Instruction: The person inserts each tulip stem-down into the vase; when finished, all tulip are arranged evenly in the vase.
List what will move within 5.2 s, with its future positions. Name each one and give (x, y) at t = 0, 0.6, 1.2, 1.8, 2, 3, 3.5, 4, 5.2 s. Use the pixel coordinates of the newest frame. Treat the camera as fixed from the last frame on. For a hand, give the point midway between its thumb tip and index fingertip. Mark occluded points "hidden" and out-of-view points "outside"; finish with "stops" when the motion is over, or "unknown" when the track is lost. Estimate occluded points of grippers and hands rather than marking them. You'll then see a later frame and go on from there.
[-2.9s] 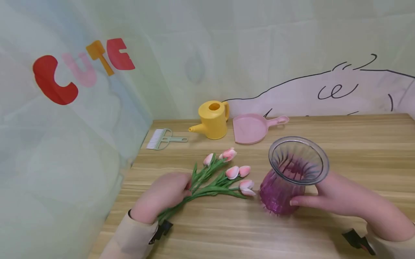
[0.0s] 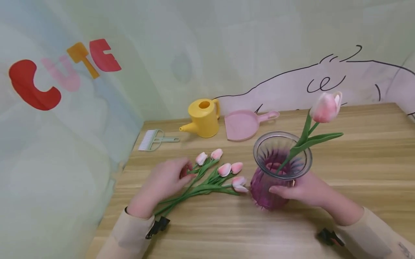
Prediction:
pink tulip: (198, 186) (198, 186) (193, 177) (199, 141) (208, 113) (265, 78) (294, 137) stops
pink tulip: (207, 191) (207, 191) (207, 191) (207, 191) (207, 191) (207, 191) (207, 191) (207, 191) (183, 173)
left hand: (187, 174) (176, 198) (175, 184) (187, 152) (196, 136) (254, 100) (250, 126) (201, 173) (165, 189)

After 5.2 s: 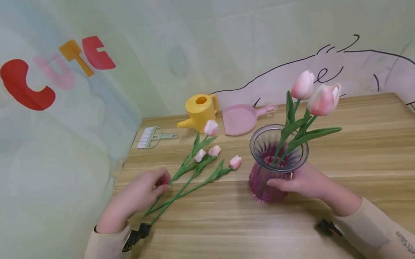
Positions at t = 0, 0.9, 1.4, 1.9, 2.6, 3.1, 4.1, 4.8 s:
pink tulip: (182, 169) (196, 66) (247, 63) (285, 130) stops
pink tulip: (176, 175) (176, 175) (176, 175) (176, 175) (176, 175) (176, 175) (173, 157) (182, 52)
left hand: (164, 186) (208, 118) (249, 116) (257, 123) (193, 154) (156, 189) (151, 182) (201, 111)

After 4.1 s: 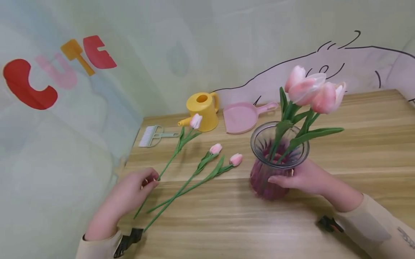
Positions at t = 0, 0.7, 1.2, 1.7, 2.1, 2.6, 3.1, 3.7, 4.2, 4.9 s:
pink tulip: (174, 155) (183, 50) (263, 69) (273, 120) stops
pink tulip: (195, 174) (195, 174) (195, 174) (195, 174) (195, 174) (195, 174) (195, 165) (189, 112) (194, 14) (298, 145)
left hand: (153, 180) (201, 109) (253, 109) (211, 132) (193, 158) (174, 194) (174, 186) (183, 148) (218, 86) (245, 105)

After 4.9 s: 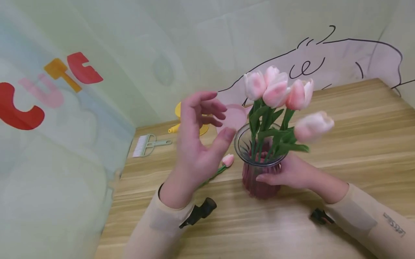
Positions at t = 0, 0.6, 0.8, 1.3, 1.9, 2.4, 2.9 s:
pink tulip: (211, 178) (211, 178) (211, 178) (211, 178) (187, 185) (157, 114) (203, 40)
left hand: (219, 110) (183, 179) (172, 198) (161, 210) (170, 214) (179, 171) (223, 121)

